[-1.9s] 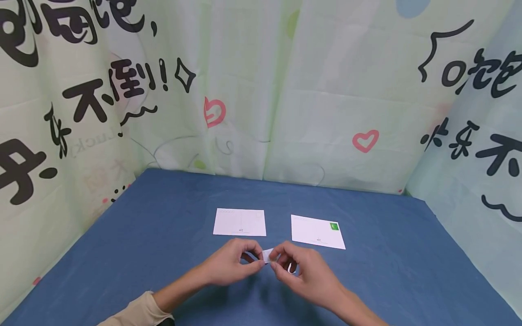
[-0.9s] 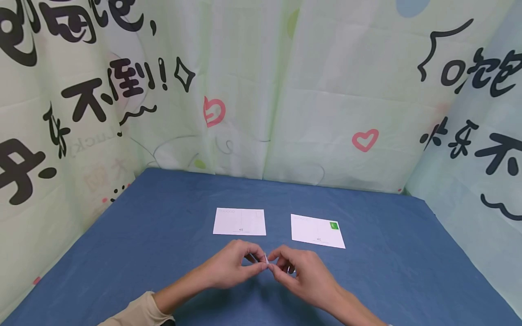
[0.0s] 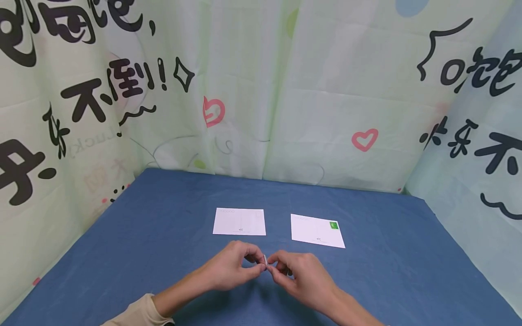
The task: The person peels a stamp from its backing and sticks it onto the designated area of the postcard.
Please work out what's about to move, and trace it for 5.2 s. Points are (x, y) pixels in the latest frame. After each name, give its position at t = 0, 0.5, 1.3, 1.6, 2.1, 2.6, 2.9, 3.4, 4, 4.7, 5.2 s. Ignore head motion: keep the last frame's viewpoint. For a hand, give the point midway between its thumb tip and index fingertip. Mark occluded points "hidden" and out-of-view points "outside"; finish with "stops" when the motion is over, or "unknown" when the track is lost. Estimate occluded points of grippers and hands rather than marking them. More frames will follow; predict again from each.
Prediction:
green postage stamp: (265, 261) (265, 262) (264, 263) (262, 261) (260, 258) (262, 259) (263, 261) (262, 263) (261, 257) (260, 250) (265, 240)
white backing paper: (266, 261) (266, 262) (267, 262) (267, 259) (275, 256) (274, 277) stops
left hand: (272, 267) (272, 268) (269, 269) (266, 266) (260, 264) (263, 266) (265, 267) (266, 268) (268, 266) (262, 258) (251, 240)
right hand: (275, 266) (275, 265) (279, 263) (281, 261) (287, 256) (281, 260) (275, 265) (272, 267) (272, 265) (275, 252) (278, 241)

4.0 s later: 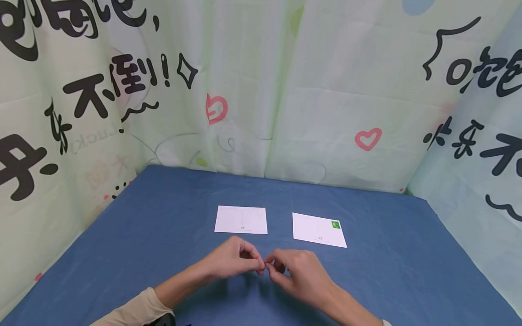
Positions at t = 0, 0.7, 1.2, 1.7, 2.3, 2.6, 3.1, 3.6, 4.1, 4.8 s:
green postage stamp: (263, 256) (263, 249) (267, 240) (269, 231) (268, 220) (266, 217) (263, 214) stops
left hand: (270, 265) (264, 257) (253, 239) (244, 227) (241, 217) (239, 215) (237, 215) (235, 216) stops
right hand: (274, 264) (278, 251) (280, 240) (281, 231) (279, 220) (277, 216) (274, 213) stops

